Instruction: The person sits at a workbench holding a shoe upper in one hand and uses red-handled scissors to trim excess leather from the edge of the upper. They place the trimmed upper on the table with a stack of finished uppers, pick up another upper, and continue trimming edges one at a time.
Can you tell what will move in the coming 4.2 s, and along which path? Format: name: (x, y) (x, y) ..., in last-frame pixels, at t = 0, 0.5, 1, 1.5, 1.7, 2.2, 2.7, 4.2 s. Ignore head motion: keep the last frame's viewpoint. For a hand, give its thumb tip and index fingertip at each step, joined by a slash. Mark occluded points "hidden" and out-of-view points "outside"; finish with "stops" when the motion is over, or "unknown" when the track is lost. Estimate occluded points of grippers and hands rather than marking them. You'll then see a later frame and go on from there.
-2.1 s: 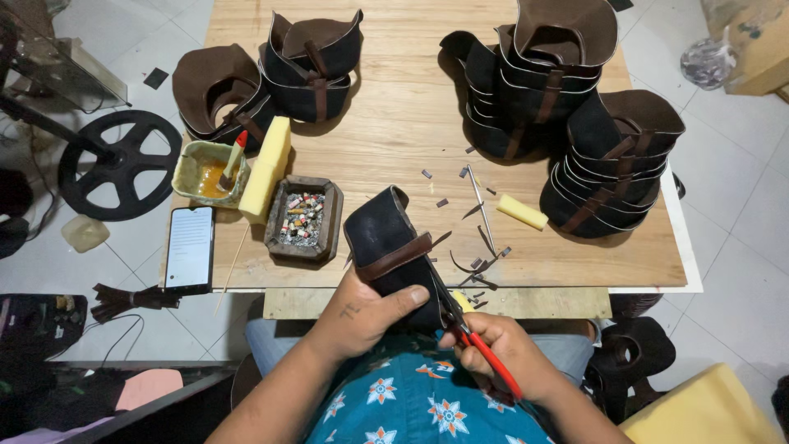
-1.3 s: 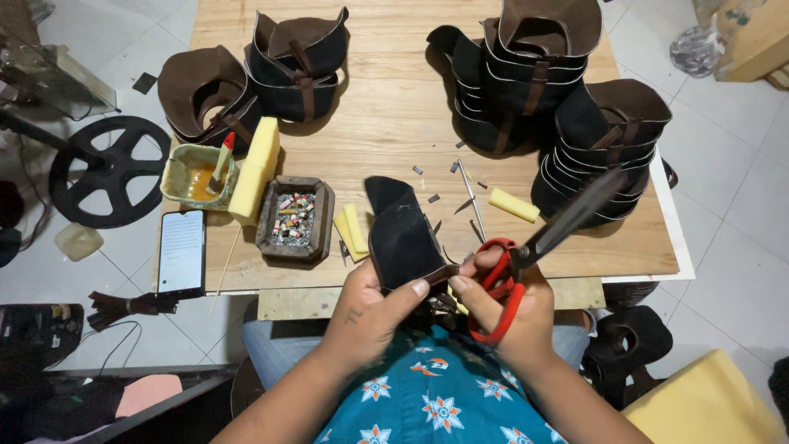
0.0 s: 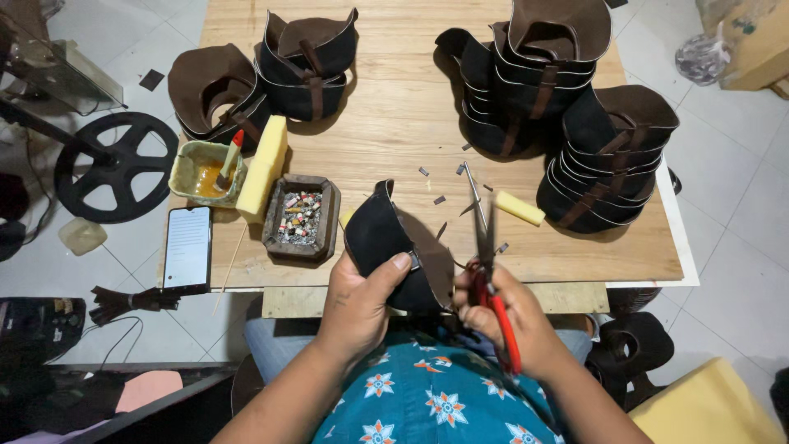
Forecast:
red-handled scissors: (488, 281) (451, 319) (454, 319) (452, 318) (452, 318) (456, 307) (460, 315) (568, 77)
black leather shoe upper with brown strap: (394, 253) (393, 265) (397, 267) (397, 264) (399, 264) (405, 269) (392, 249) (573, 29)
left hand: (404, 262)/(404, 234) (407, 259)/(393, 224) (410, 262)/(394, 221) (416, 272)/(401, 219) (416, 272)/(402, 220) (430, 283)/(422, 245) (415, 258)/(399, 220) (397, 298)/(370, 251)
right hand: (469, 312)/(462, 277) (438, 336)/(438, 339) (442, 335)/(446, 347) (437, 340)/(444, 342) (435, 339)/(449, 344) (441, 324)/(446, 329) (440, 340)/(441, 299) (553, 93)/(568, 62)

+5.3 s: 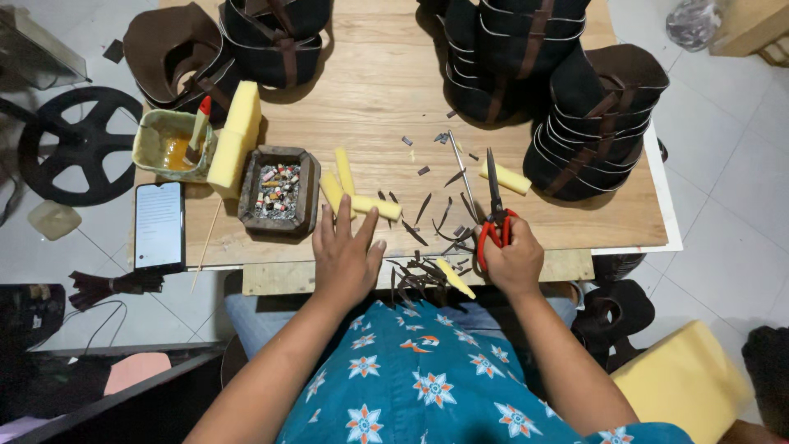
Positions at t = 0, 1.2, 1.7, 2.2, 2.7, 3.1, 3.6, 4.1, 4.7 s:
red-handled scissors: (497, 212) (502, 225) (494, 227) (490, 222) (552, 218) (581, 242) (479, 294) (472, 301) (469, 301)
black leather shoe upper with brown strap: (280, 12) (280, 12) outside (393, 105) (447, 162) (492, 184) (428, 218) (421, 208) (424, 204)
black leather shoe upper with brown strap: (274, 38) (274, 38) (296, 13) (395, 129) (417, 116) stops
black leather shoe upper with brown strap: (277, 65) (277, 65) (304, 43) (395, 155) (392, 173) stops
left hand: (384, 241)/(377, 206) (458, 236)/(462, 222) (323, 77)/outside (425, 164)/(417, 154) (428, 244)/(448, 225) (453, 236)/(419, 186) (435, 237)/(428, 188) (431, 234)/(425, 190) (437, 249)/(437, 203)
right hand: (472, 219)/(499, 212) (480, 230)/(501, 227) (476, 236)/(497, 227) (472, 231)/(492, 225) (499, 251)/(515, 220) (499, 259)/(522, 238) (486, 321)/(457, 301) (476, 328)/(454, 325) (475, 328)/(450, 324)

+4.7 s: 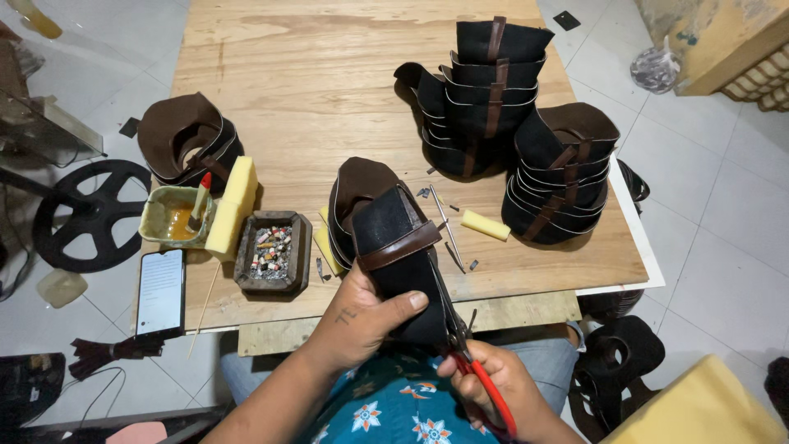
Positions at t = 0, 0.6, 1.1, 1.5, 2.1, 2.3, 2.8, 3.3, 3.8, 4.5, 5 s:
red-handled scissors: (461, 349) (462, 345) (462, 351) (465, 353) (469, 353) (480, 336) (472, 350) (482, 341) (553, 241) (369, 218) (441, 227)
black leather shoe upper with brown strap: (399, 261) (405, 280) (408, 285) (413, 295) (423, 303) (418, 293) (410, 275) (410, 274) (449, 197) (355, 101) (355, 101)
black leather shoe upper with brown strap: (366, 187) (366, 187) (366, 187) (366, 187) (366, 187) (366, 187) (366, 187) (366, 187) (366, 187) (364, 198) (359, 215)
left hand: (421, 300)/(419, 256) (421, 322)/(425, 265) (411, 284)/(414, 249) (420, 295)/(415, 252) (433, 315)/(431, 263) (426, 307)/(424, 254) (425, 297)/(418, 240) (424, 309)/(418, 248) (431, 315)/(415, 269) (385, 313)/(372, 268) (399, 310)/(361, 252)
right hand: (467, 378)/(445, 374) (461, 374)/(450, 375) (454, 378)/(443, 370) (454, 376)/(442, 361) (465, 376)/(439, 352) (479, 369)/(453, 338) (457, 374)/(449, 350) (466, 375)/(462, 353) (496, 281)/(514, 251) (384, 240)/(384, 219) (406, 255)/(421, 233)

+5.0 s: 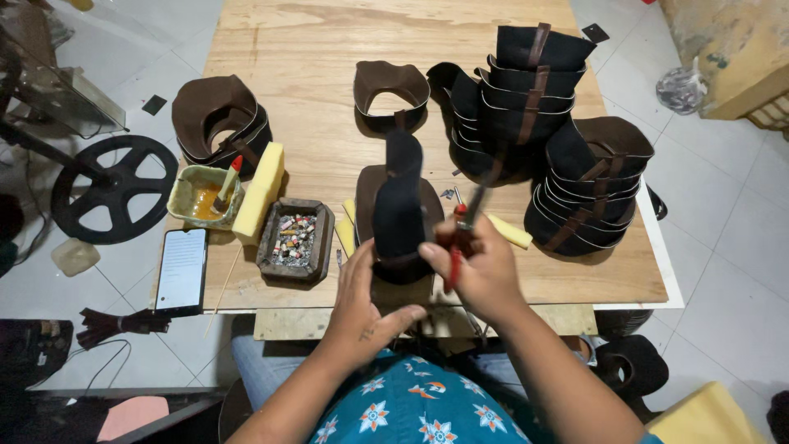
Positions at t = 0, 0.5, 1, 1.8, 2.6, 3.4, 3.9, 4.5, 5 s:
red-handled scissors: (465, 229) (472, 320) (458, 336) (458, 342) (458, 342) (523, 302) (477, 342) (459, 350) (463, 350)
black leather shoe upper with brown strap: (399, 210) (386, 244) (389, 247) (396, 252) (401, 261) (407, 244) (376, 242) (408, 283) (412, 287)
left hand: (416, 308)/(383, 247) (406, 276)/(403, 235) (410, 274)/(408, 240) (419, 290)/(414, 246) (423, 302)/(420, 246) (443, 306)/(448, 283) (395, 268)/(396, 239) (424, 302)/(411, 249) (431, 307)/(415, 249)
right hand: (427, 254)/(444, 233) (470, 343)/(454, 329) (463, 365)/(446, 364) (470, 372)/(445, 378) (466, 378)/(455, 384) (456, 308)/(472, 294) (463, 372)/(449, 342) (450, 372)/(430, 356) (457, 370)/(433, 362)

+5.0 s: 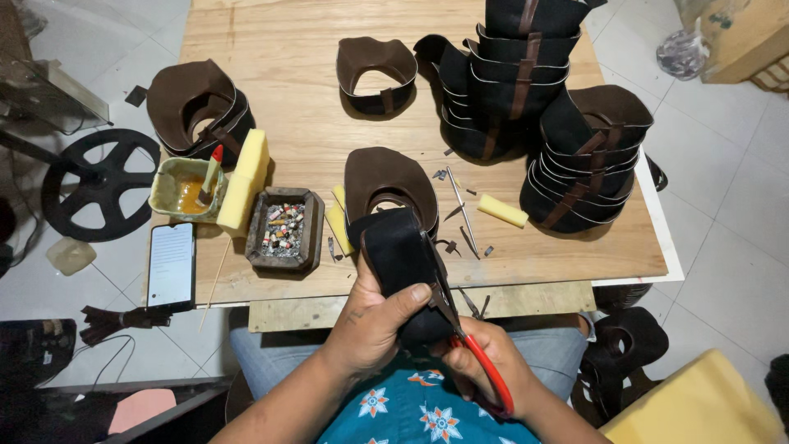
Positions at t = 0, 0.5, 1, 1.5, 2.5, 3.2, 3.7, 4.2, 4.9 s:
red-handled scissors: (460, 333) (460, 334) (464, 331) (463, 331) (531, 284) (467, 339) (465, 337) (508, 306) (486, 310)
black leather shoe upper with brown strap: (404, 274) (406, 274) (378, 239) (386, 247) (411, 250) (361, 220) (365, 221) (400, 166) (358, 67)
left hand: (424, 292)/(406, 234) (430, 300)/(407, 237) (414, 273)/(383, 211) (419, 276)/(391, 217) (438, 315)/(437, 264) (384, 259)/(369, 201) (393, 269)/(389, 229) (398, 238)/(388, 187) (401, 256)/(401, 247)
right hand: (454, 353)/(431, 346) (444, 349)/(429, 337) (446, 360)/(441, 332) (445, 356)/(450, 351) (476, 296)/(491, 281) (462, 373)/(449, 359) (463, 369)/(454, 365) (491, 316)/(485, 320) (464, 328)/(472, 322)

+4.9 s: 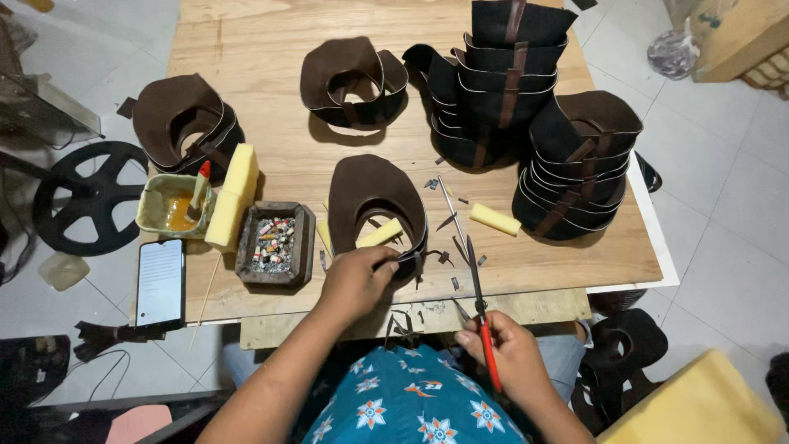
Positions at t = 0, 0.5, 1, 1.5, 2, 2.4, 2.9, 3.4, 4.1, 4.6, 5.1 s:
red-handled scissors: (482, 318) (418, 268) (504, 211) (473, 317) (454, 338) stops
black leather shoe upper with brown strap: (376, 216) (389, 225) (407, 191) (362, 248) (367, 258) (368, 256) (374, 256) (380, 251) (394, 258) (398, 279) (401, 288)
left hand: (394, 266)/(395, 257) (389, 296)/(406, 282) (402, 316)/(382, 271) (391, 280)/(382, 232) (397, 282)/(381, 230) (398, 282)/(382, 226) (403, 293)/(391, 233) (386, 283)/(389, 230) (388, 278)/(393, 231) (401, 280)/(402, 243) (409, 292)/(403, 242)
right hand: (461, 338)/(469, 331) (437, 289)/(430, 265) (454, 233)/(461, 227) (462, 350)/(446, 301) (453, 365)/(433, 353) (455, 364)/(429, 354) (454, 373)/(435, 358) (459, 374)/(437, 366) (451, 367)/(439, 360) stops

